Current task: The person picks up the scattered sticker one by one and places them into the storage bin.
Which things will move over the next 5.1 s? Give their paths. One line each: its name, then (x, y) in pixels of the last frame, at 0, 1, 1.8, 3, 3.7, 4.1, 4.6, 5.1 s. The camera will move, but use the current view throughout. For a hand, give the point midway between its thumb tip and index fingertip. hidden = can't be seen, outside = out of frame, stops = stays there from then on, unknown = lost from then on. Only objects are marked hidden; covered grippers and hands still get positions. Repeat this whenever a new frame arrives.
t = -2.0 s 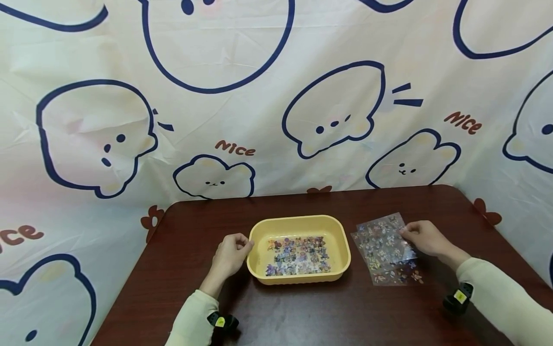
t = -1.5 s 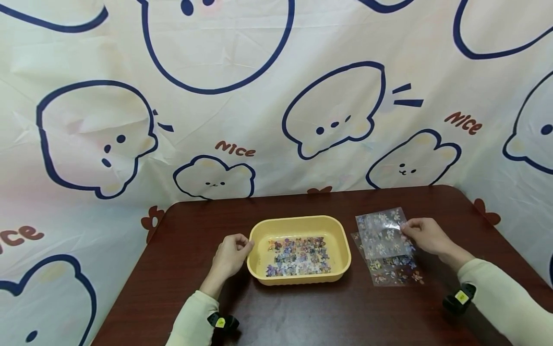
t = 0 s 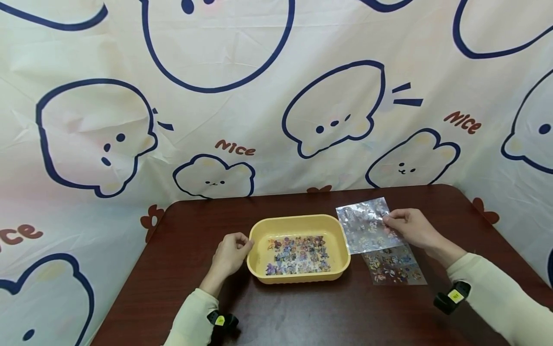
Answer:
clear sticker sheet: (368, 226) (352, 233) (334, 237) (314, 245) (308, 249) (306, 250) (302, 256) (302, 256)
right hand: (379, 220) (359, 229) (342, 234) (318, 240) (314, 242) (316, 241) (316, 241) (319, 236)

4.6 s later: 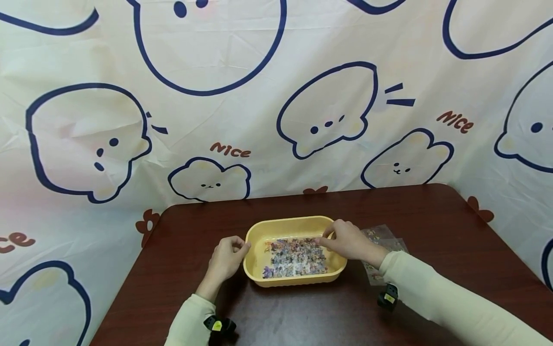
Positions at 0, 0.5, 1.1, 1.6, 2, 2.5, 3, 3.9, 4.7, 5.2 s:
right hand: (312, 242) (316, 237) (322, 236) (329, 234) (336, 232) (348, 233) (357, 233) (369, 236) (379, 239) (383, 246)

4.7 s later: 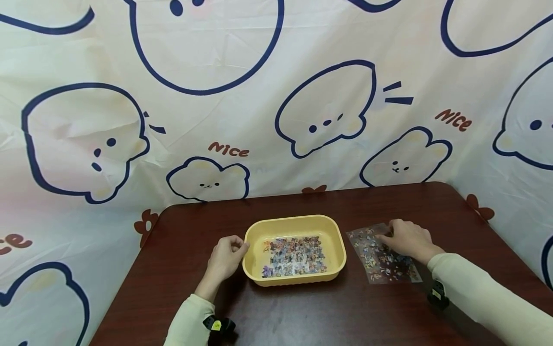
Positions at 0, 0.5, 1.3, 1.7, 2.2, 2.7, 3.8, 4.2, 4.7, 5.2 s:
clear sticker sheet: (374, 248) (376, 248) (377, 246) (379, 245) (378, 245) (375, 242) (380, 243) (381, 241) (381, 236) (381, 228)
right hand: (378, 238) (381, 245) (382, 243) (382, 242) (381, 238) (383, 233) (388, 233) (390, 232) (391, 227) (391, 222)

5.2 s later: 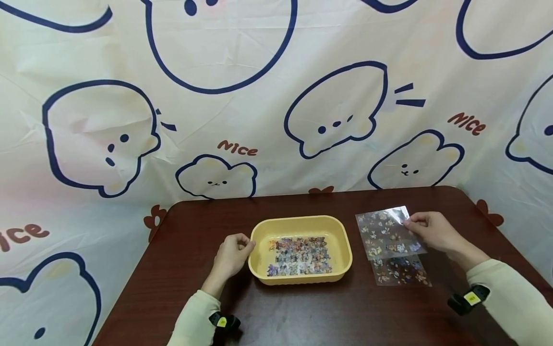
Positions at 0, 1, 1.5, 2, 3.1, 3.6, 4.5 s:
clear sticker sheet: (390, 233) (372, 231) (360, 235) (346, 239) (321, 241) (313, 243) (303, 247)
right hand: (398, 225) (381, 222) (368, 227) (355, 230) (331, 231) (323, 232) (308, 233)

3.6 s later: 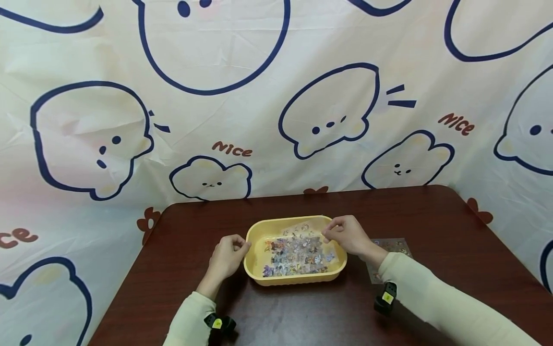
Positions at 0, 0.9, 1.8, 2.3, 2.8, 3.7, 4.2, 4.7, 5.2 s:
clear sticker sheet: (308, 243) (299, 247) (288, 254) stops
right hand: (319, 232) (304, 233) (291, 240) (288, 243) (288, 248) (290, 248) (292, 243) (296, 238) (307, 236)

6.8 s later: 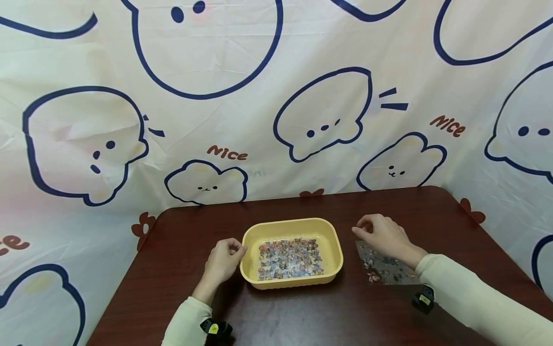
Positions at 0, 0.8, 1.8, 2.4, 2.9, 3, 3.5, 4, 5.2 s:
right hand: (349, 229) (361, 234) (369, 239) (376, 245) (379, 249) (380, 250) (379, 248) (381, 250) (391, 246)

